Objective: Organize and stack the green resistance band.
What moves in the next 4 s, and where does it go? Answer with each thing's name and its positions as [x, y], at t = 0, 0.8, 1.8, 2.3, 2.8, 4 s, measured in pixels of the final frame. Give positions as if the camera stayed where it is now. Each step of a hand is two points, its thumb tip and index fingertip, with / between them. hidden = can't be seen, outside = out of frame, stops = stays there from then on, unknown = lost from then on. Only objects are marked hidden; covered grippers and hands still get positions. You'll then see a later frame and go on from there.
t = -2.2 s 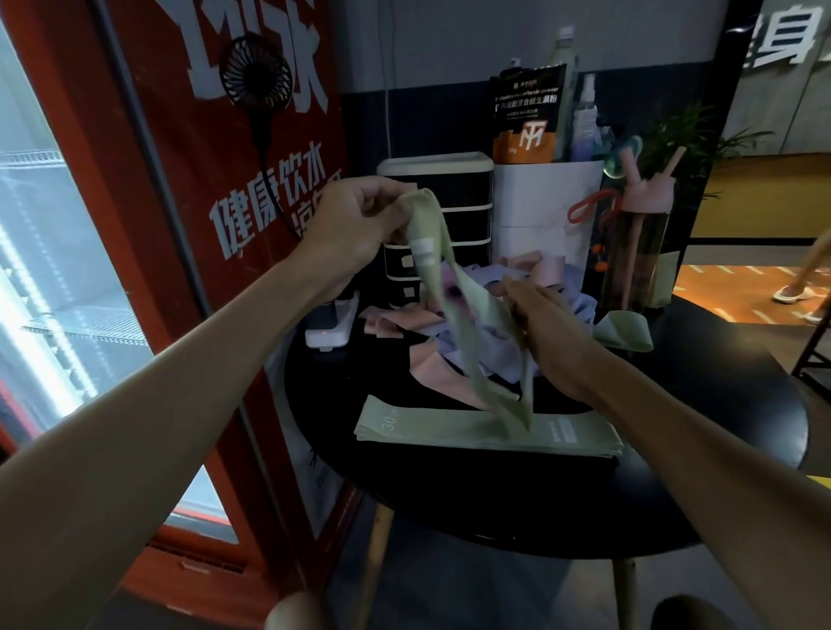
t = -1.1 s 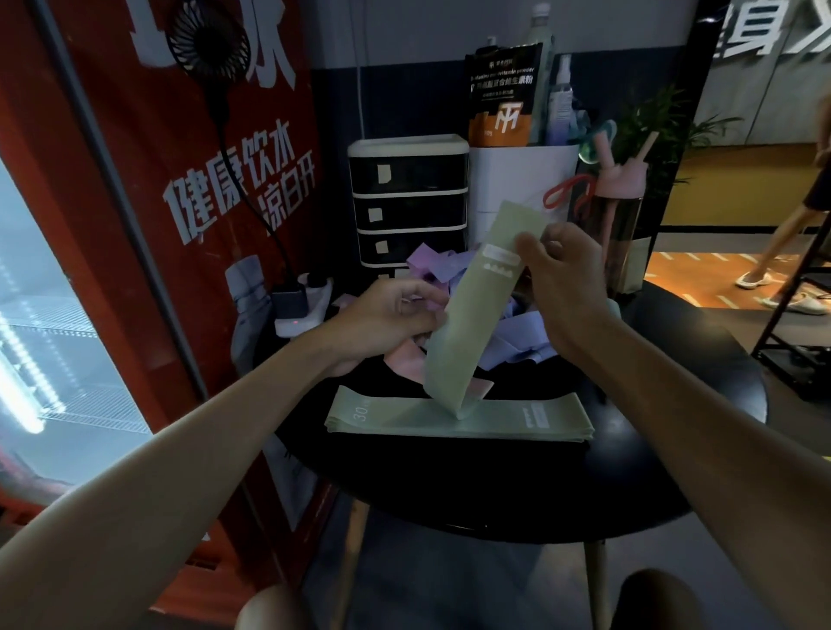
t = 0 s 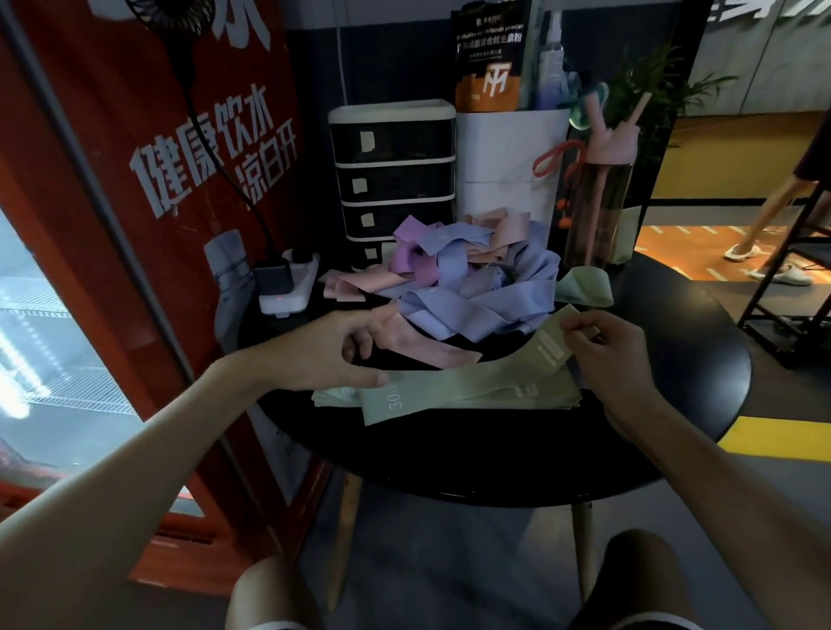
left hand: [390, 382]/[388, 347] [364, 388]/[382, 364] [447, 409]/[454, 379] [441, 409]/[452, 375] [446, 405]/[459, 378] [536, 338]/[523, 309]
right hand: [569, 335]/[558, 329] [570, 339]/[560, 335] [543, 407]/[538, 370] [541, 399]/[539, 361] [550, 399]/[542, 374] [571, 286]/[571, 280]

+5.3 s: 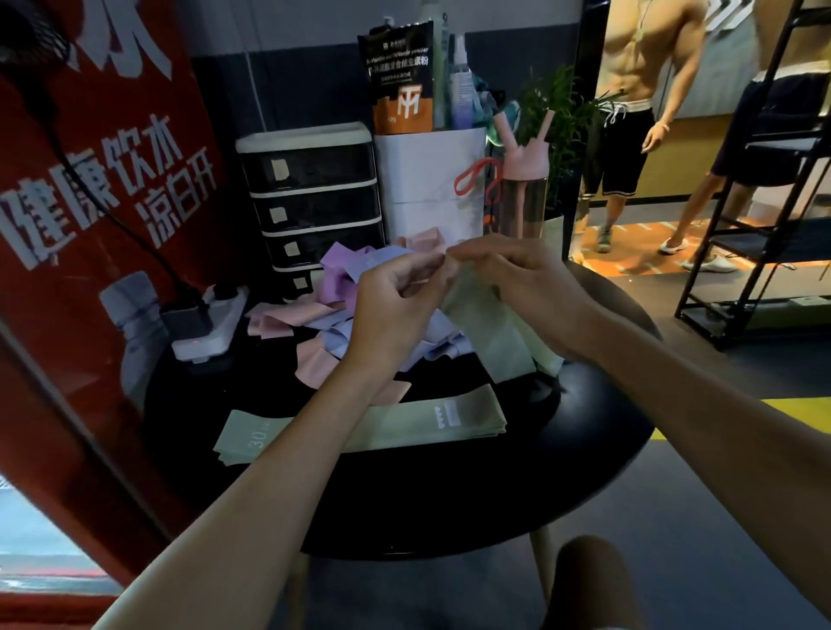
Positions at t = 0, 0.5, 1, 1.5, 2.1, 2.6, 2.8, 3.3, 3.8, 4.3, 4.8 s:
green resistance band: [493, 327] [484, 324] [467, 325] [460, 307] [457, 304] [429, 314] [413, 323] [404, 324] [399, 325] [394, 322] [375, 330]
left hand: [444, 269]/[444, 261] [433, 273]/[437, 265] [461, 259]/[448, 248] [431, 242]/[429, 231] [439, 209]/[450, 207] [364, 239]/[373, 237] [346, 263]/[356, 265] [319, 269]/[326, 269] [308, 277]/[313, 272] [294, 283]/[301, 275] [260, 287]/[266, 282]
right hand: [474, 260]/[445, 257] [471, 272]/[459, 247] [473, 264]/[465, 251] [470, 235]/[467, 216] [465, 208]/[463, 216] [453, 304]/[458, 311] [454, 366]/[461, 345] [462, 372]/[491, 363] [461, 379]/[492, 391] [484, 366]/[510, 376] [470, 327]/[473, 332]

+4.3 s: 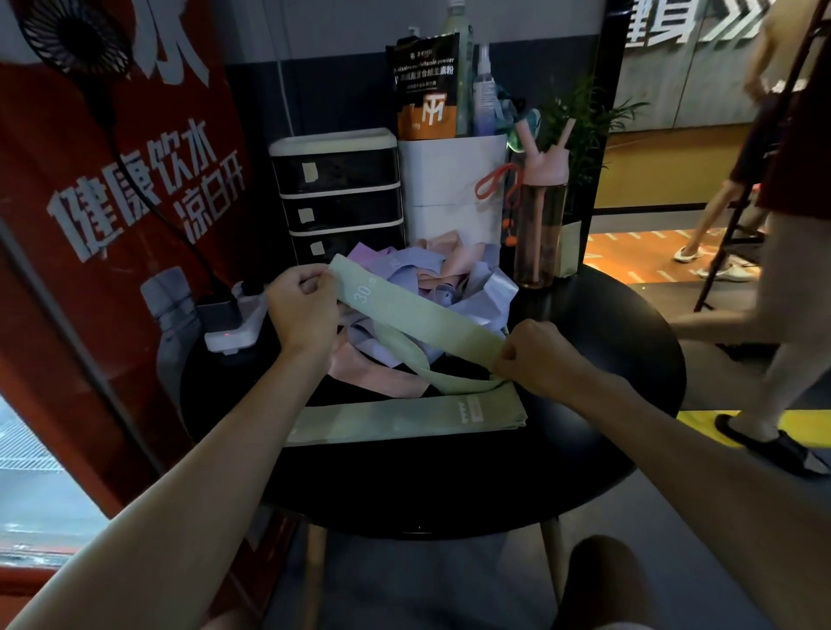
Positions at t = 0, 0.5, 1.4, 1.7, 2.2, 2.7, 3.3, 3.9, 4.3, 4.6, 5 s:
green resistance band: [418, 318] [400, 324] [367, 390] [372, 416] [371, 423] [386, 421] [389, 423] [369, 407] stops
left hand: [326, 279]/[333, 271] [294, 282]/[300, 277] [246, 369]/[258, 356] [258, 397]/[273, 387] [307, 406]/[311, 393] [360, 444]/[375, 400] [357, 440]/[378, 395] [468, 359]/[465, 331] [466, 358]/[465, 333] [464, 358]/[463, 328] [455, 352]/[452, 334]
right hand: [504, 362]/[530, 372] [493, 324]/[496, 328] [509, 390]/[499, 381] [518, 398]/[509, 382] [526, 405]/[499, 385] [492, 425]/[482, 395] [482, 429]/[473, 396] [506, 331]/[499, 330] [492, 330]/[485, 336] [501, 321]/[503, 338] [518, 251]/[503, 238]

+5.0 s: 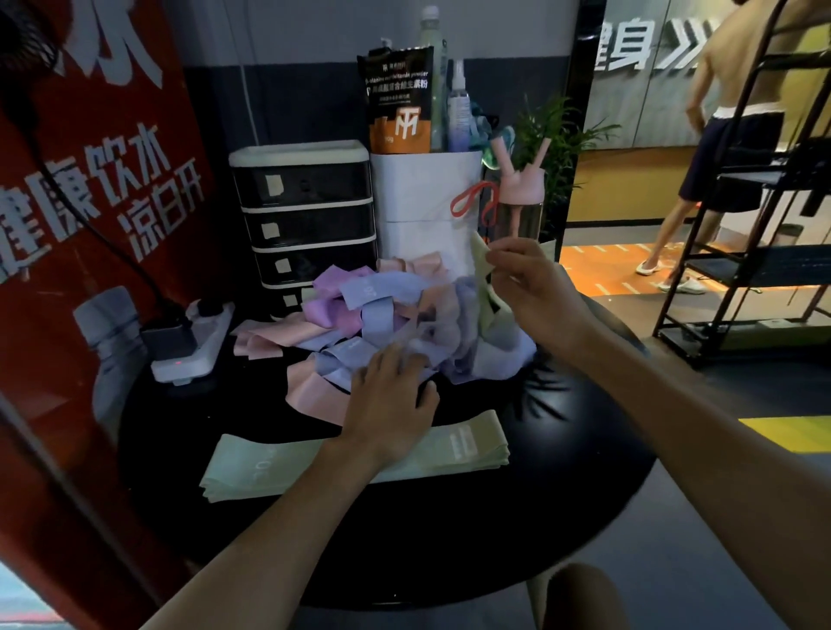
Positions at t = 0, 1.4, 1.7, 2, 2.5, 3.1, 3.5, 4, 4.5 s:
green resistance band: [491, 299] [433, 380] [385, 316] [376, 322] [324, 336] [339, 385] [364, 441] [368, 463] [366, 461]
left hand: [432, 382]/[428, 362] [359, 223]/[374, 258] [312, 239]/[341, 264] [303, 231]/[332, 255] [228, 237]/[259, 244] [189, 350]/[198, 351] [212, 433]/[221, 419] [218, 450]/[236, 449] [297, 495]/[313, 439]
right hand: [498, 276]/[482, 263] [390, 284]/[373, 261] [380, 288]/[381, 245] [380, 298]/[390, 319] [385, 398]/[403, 413] [466, 385]/[470, 384] [490, 402]/[479, 405] [467, 419]/[462, 416] [451, 470]/[443, 426]

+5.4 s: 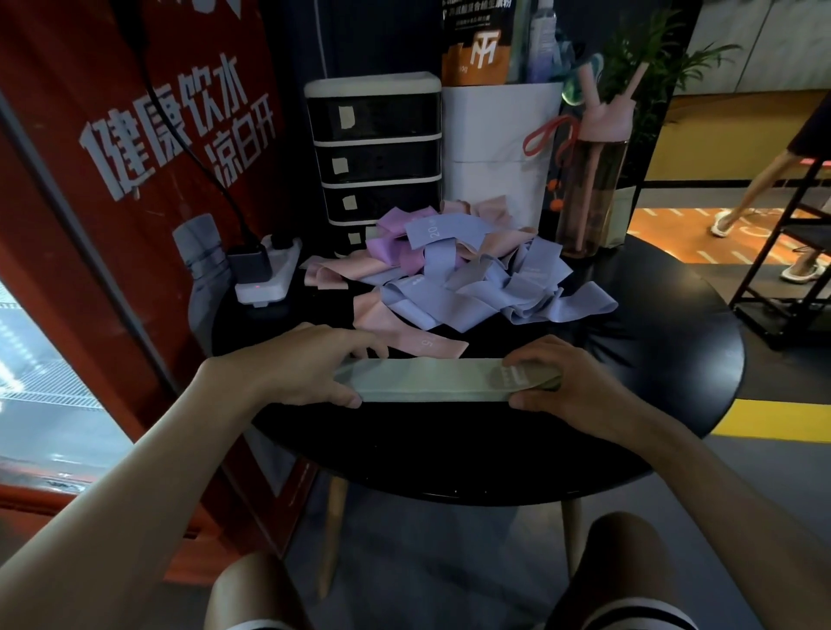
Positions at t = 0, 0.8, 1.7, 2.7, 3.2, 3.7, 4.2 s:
green resistance band: hidden hidden hidden [383, 182] [391, 188] [412, 216] [424, 333]
left hand: [363, 404]/[389, 353] [361, 237]/[359, 242] [381, 241]/[375, 244] [377, 127]/[375, 118] [389, 199]/[382, 205] [370, 236]/[371, 227] [339, 317]/[348, 305]
right hand: [507, 405]/[502, 367] [415, 287]/[425, 241] [416, 295]/[431, 247] [394, 176]/[421, 119] [430, 115]/[423, 116] [513, 139]/[508, 153] [541, 303]/[549, 284]

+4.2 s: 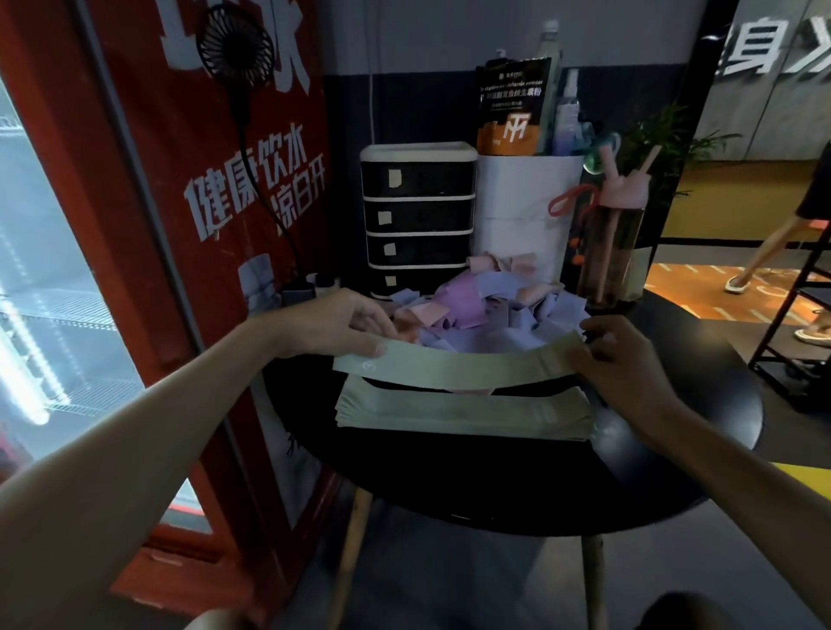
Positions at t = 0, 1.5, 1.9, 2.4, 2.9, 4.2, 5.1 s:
green resistance band: [461, 370] [481, 413] [466, 417] stops
green resistance band: hidden hidden hidden hidden hidden [458, 297] [473, 285]
pile of pink and purple resistance bands: [480, 314] [480, 314] [480, 314] [495, 310] [499, 309] [487, 315] [510, 324]
left hand: [388, 351]/[396, 341] [435, 428]/[472, 383] [495, 312]/[486, 293] [470, 318]/[452, 309] [480, 312]/[473, 301] [486, 321]/[461, 317] [450, 220]/[471, 230]
right hand: [570, 349]/[577, 332] [557, 434]/[550, 404] [535, 340]/[533, 332] [477, 284]/[478, 253] [516, 300]/[508, 293] [457, 296]/[457, 300] [479, 229]/[472, 238]

